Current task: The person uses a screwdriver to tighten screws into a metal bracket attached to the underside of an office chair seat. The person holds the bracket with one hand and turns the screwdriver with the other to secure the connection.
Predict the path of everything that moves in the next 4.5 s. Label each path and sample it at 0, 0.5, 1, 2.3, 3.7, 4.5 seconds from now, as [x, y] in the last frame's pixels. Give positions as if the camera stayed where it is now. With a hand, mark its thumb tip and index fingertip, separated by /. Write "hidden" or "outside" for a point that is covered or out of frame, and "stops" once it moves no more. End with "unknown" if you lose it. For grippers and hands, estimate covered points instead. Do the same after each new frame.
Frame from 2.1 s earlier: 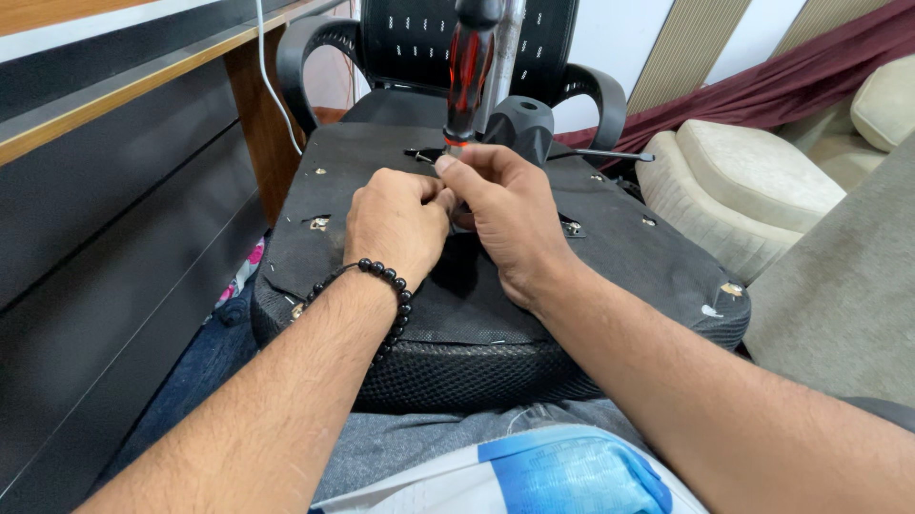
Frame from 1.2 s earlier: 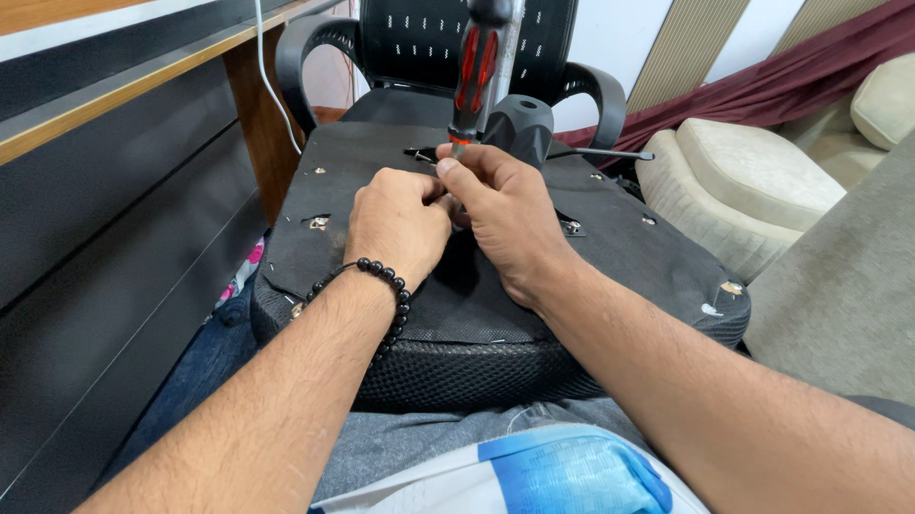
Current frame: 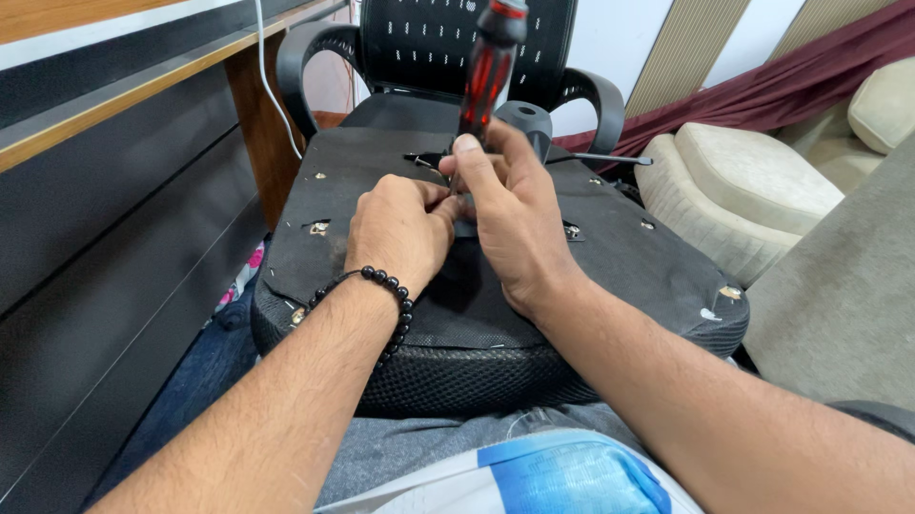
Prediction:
red and black screwdriver: [479, 103] [506, 105] [490, 155] [461, 136] [518, 157] [460, 125]
left hand: [458, 203]/[454, 199] [465, 201]/[465, 202] [496, 187]/[478, 190] [477, 184]/[438, 184] [451, 237]/[421, 190] [459, 213]/[446, 219]
right hand: [468, 146]/[463, 132] [466, 112]/[511, 76] [463, 28]/[474, 75] [470, 156]/[490, 81] [537, 113]/[576, 65] [437, 65]/[479, 53]

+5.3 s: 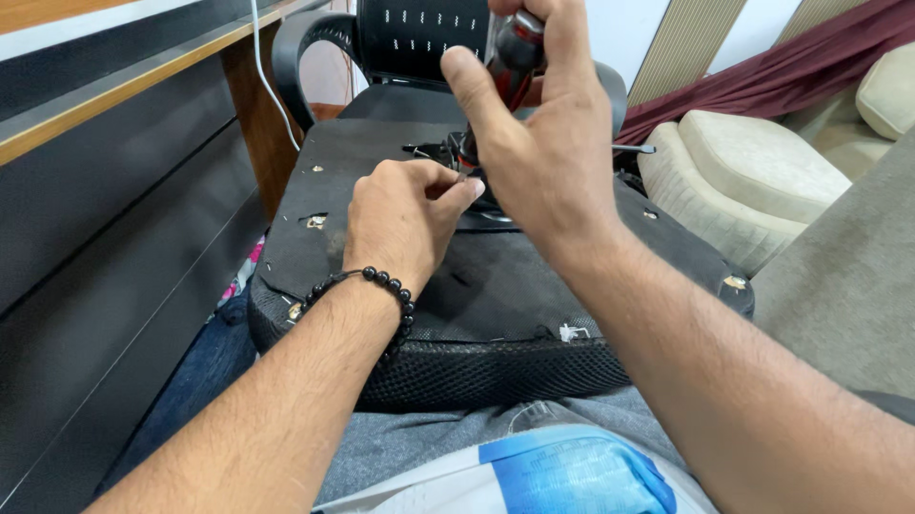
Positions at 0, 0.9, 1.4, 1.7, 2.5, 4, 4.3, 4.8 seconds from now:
red and black screwdriver: [503, 91] [501, 95] [507, 101] [471, 128] [461, 117] [476, 113] [469, 115] [475, 98]
left hand: [477, 184]/[462, 185] [480, 179]/[460, 208] [478, 184]/[463, 211] [478, 179]/[459, 215] [471, 175]/[453, 183] [477, 182]/[456, 178] [467, 176]/[461, 185] [462, 180]/[456, 207]
right hand: [460, 70]/[508, 9] [481, 95]/[540, 22] [474, 97]/[535, 34] [477, 86]/[530, 33] [460, 78]/outside [475, 57]/outside [467, 60]/outside [435, 66]/outside

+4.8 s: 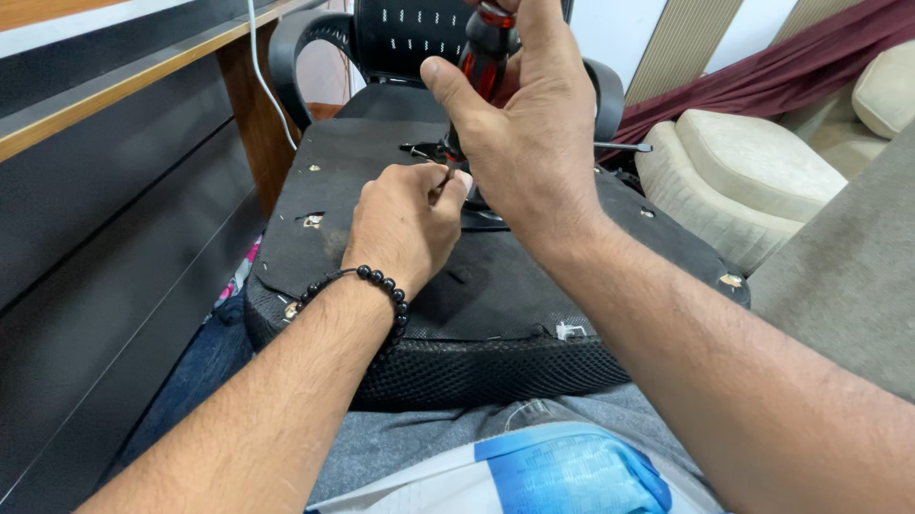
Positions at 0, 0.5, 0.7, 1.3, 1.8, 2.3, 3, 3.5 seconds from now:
red and black screwdriver: [472, 97] [456, 74] [452, 89] [445, 80] [447, 107] [477, 99] [457, 104] [459, 108]
left hand: [461, 180]/[455, 206] [458, 176]/[450, 201] [460, 175]/[448, 201] [451, 176]/[447, 195] [458, 172]/[448, 190] [457, 182]/[446, 184] [454, 186]/[447, 195] [454, 185]/[449, 195]
right hand: [431, 66]/outside [430, 60]/outside [407, 54]/outside [427, 71]/[440, 5] [442, 69]/outside [479, 60]/outside [451, 50]/outside [447, 57]/outside

